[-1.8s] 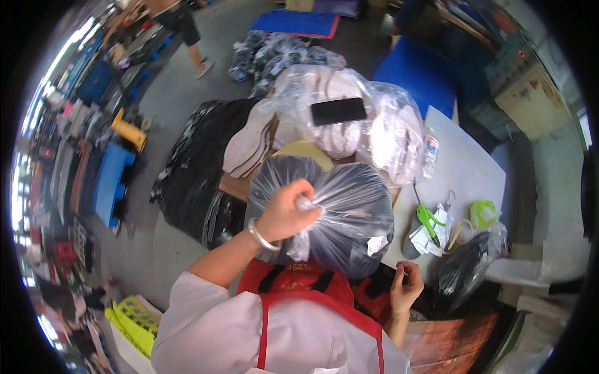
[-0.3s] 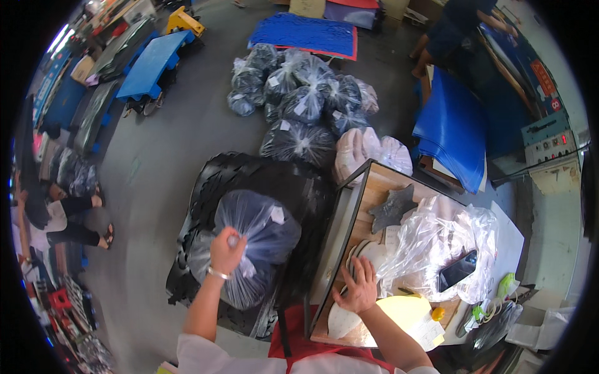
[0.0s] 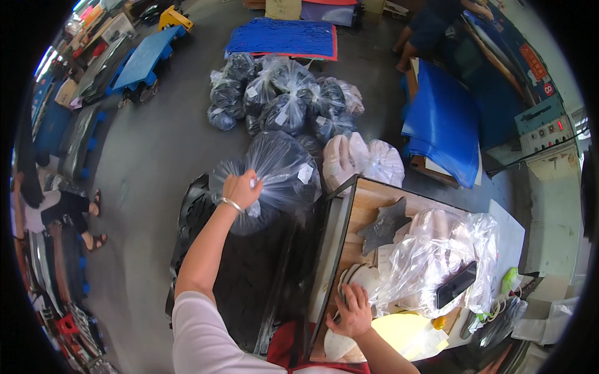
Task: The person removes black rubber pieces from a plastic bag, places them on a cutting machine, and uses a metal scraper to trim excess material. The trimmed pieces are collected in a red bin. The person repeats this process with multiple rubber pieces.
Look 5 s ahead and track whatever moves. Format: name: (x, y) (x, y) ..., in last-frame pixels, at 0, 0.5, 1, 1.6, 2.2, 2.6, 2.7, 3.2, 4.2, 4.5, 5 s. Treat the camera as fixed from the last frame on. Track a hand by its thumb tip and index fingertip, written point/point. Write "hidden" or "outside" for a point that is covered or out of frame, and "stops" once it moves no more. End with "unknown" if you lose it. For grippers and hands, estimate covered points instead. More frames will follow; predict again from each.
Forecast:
clear plastic bag of black pieces: (268, 180) (286, 157) (286, 157) (286, 157) (286, 157) (291, 158) (292, 159) (288, 150) (280, 161) stops
left hand: (260, 183)/(251, 182) (273, 198)/(274, 195) (248, 288)/(255, 283) (247, 316)/(253, 311) (263, 181)/(261, 176) (279, 144)/(268, 143) (279, 149)/(269, 150) (284, 150)/(286, 145) (287, 296)/(286, 294) (256, 327)/(254, 323) outside
right hand: (330, 315)/(336, 299) (330, 317)/(337, 304) (332, 309)/(338, 298) (326, 269)/(332, 252) (346, 185)/(355, 183) (343, 192)/(353, 186) (344, 193)/(353, 187) (352, 194)/(353, 185) (353, 178)/(360, 177) (301, 211)/(304, 194) (325, 368)/(316, 357)

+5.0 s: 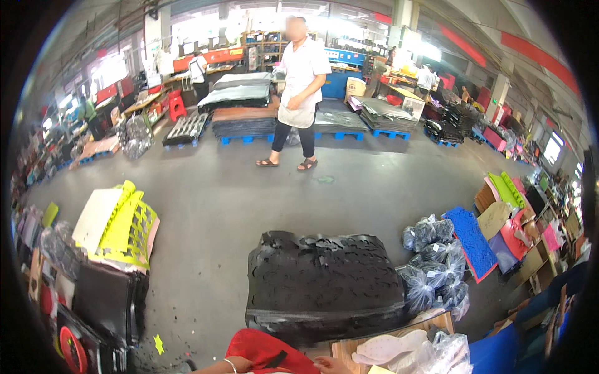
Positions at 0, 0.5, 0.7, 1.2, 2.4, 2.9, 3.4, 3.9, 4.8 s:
left hand: (251, 367)/(251, 366) (207, 365)/(209, 364) outside outside outside outside outside unknown
right hand: (310, 364)/(313, 355) (258, 365)/(261, 354) (231, 361)/(232, 350) (177, 337)/(179, 331) (141, 348)/(141, 346) (119, 343)/(121, 342) (108, 331)/(107, 333) outside unknown

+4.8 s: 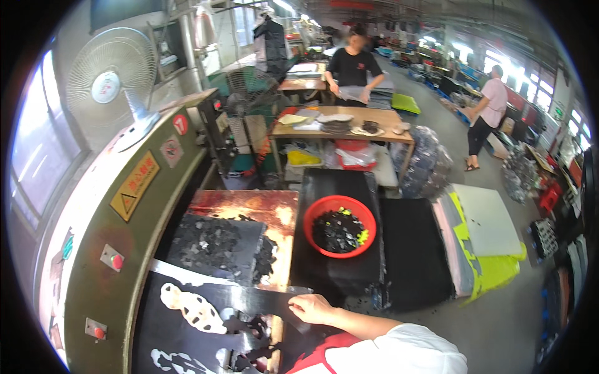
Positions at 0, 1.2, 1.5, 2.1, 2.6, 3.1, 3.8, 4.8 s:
cream sole-shaped cutting die: (193, 308) (193, 308) (193, 308) (187, 312) (172, 321) (164, 343) (148, 332) (148, 332)
black rubber sheet with cutouts: (211, 332) (211, 332) (211, 332) (207, 344) (200, 355) (196, 360) (185, 359) (192, 348)
red-brown sliding cutting board: (220, 295) (220, 295) (220, 295) (220, 295) (220, 295) (220, 295) (170, 363) (194, 352)
right hand: (291, 310)/(290, 305) outside outside (225, 328)/(204, 299) (202, 325)/(186, 298) (208, 343)/(183, 324) (148, 285)/(150, 257) (217, 276)/(224, 278)

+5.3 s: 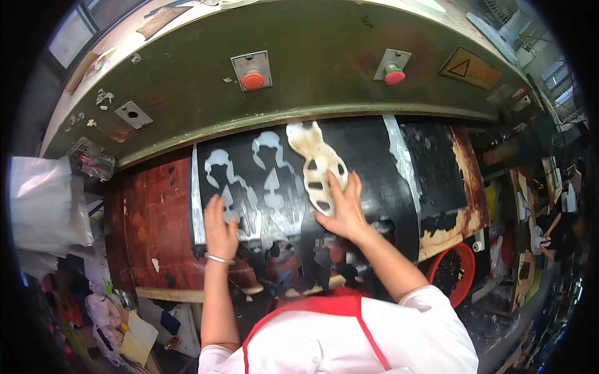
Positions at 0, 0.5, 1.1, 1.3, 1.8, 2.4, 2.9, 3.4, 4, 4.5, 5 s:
cream sole-shaped cutting die: (318, 166) (411, 187) (454, 238) (448, 238) (368, 184) (360, 150) (360, 150) (360, 150) (360, 150) (377, 185) (394, 192)
black rubber sheet with cutouts: (299, 201) (302, 210) (322, 226) (322, 226) (322, 226) (306, 206) (296, 195) (287, 189) (298, 175) (301, 196) (301, 196)
red-brown sliding cutting board: (295, 206) (295, 206) (295, 206) (295, 206) (295, 206) (297, 213) (292, 206) (286, 206) (242, 175) (295, 203) (295, 203)
black die-cut rubber piece: hidden hidden (347, 214) (339, 216) (322, 201) stops
left hand: (228, 220)/(220, 201) (241, 248)/(235, 228) (324, 204)/(327, 179) (353, 175)/(349, 166) (272, 226)/(276, 233) (188, 263)/(190, 259) (198, 239)/(200, 242) (199, 204)/(196, 209) (215, 227)/(215, 232) (212, 286)/(207, 275) (381, 251)/(397, 239)
right hand: (320, 215)/(332, 170) (409, 236)/(431, 207) (464, 256)/(452, 237) (447, 262)/(443, 241) (363, 229)/(381, 201) (349, 225)/(347, 205) (390, 151)/(394, 142) (370, 98)/(414, 83) (420, 185)/(426, 187) (372, 236)/(391, 198) (404, 218)/(406, 188)

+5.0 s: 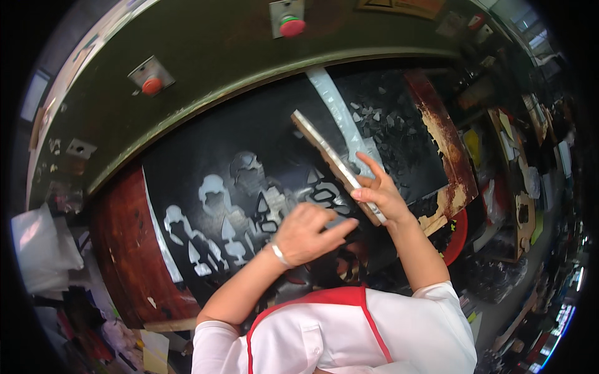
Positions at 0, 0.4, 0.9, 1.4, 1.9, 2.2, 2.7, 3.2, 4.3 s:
cream sole-shaped cutting die: (337, 166) (402, 164) (426, 187) (426, 187) (426, 187) (426, 187) (426, 187) (429, 179) hidden
black die-cut rubber piece: (323, 187) (317, 184) (316, 174) (147, 83) hidden hidden hidden hidden hidden
black die-cut rubber piece: (260, 190) (260, 190) (260, 190) (260, 190) (273, 207) (269, 202) (164, 173) (131, 256) (153, 248)
left hand: (333, 236)/(346, 220) (330, 236)/(331, 230) (315, 196)/(320, 197) (111, 68)/(127, 61) (294, 265)/(297, 254) (267, 237)/(276, 227) (88, 206)/(93, 196) (142, 275)/(141, 269) (210, 241)/(194, 229)
right hand: (353, 194)/(356, 158) (397, 199)/(412, 170) (322, 205)/(333, 207) (331, 234)/(328, 238) (321, 237)/(319, 259) (283, 261)/(296, 256) (312, 238)/(314, 251) (426, 217)/(433, 213) (344, 220)/(352, 183)

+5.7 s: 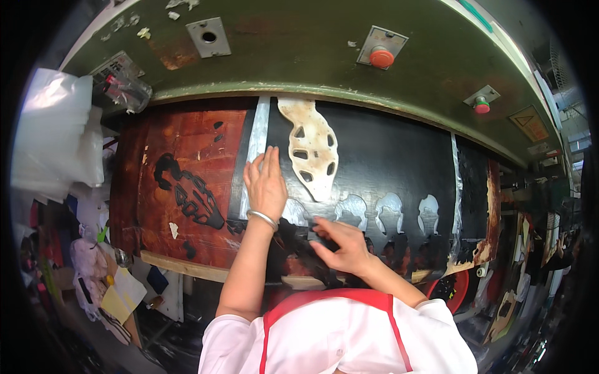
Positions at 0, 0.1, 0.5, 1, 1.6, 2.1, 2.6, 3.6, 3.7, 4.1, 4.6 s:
cream sole-shaped cutting die: (310, 146) (310, 146) (310, 146) (310, 146) (310, 146) (328, 160) (355, 159) (345, 139) (344, 137) (340, 129) (342, 154)
black rubber sheet with cutouts: (356, 187) (358, 179) (356, 167) (359, 161) (359, 190) (359, 190) (359, 190) (353, 161) (360, 162) (361, 169) (362, 185)
red-brown sliding cutting board: (337, 192) (344, 187) (344, 171) (348, 166) (343, 197) (343, 197) (343, 197) (344, 169) (349, 169) (349, 172) (347, 189)
left hand: (276, 173)/(275, 149) (274, 161)/(271, 140) (264, 180)/(256, 184) (261, 165)/(256, 175) (241, 189)/(242, 184) (275, 221)/(272, 199) (272, 217)/(272, 194) (253, 163)/(248, 172) (253, 164)/(249, 173) (244, 192)/(243, 200) (280, 199)/(278, 176)
right hand: (317, 239)/(322, 211) (349, 217)/(362, 189) (462, 98)/(493, 109) (459, 172)/(457, 177) (384, 153)/(395, 124) (336, 210)/(356, 171) (354, 210)/(376, 186) (458, 125)/(487, 131) (460, 151)/(472, 155) (454, 205)/(452, 204) (335, 199)/(359, 154)

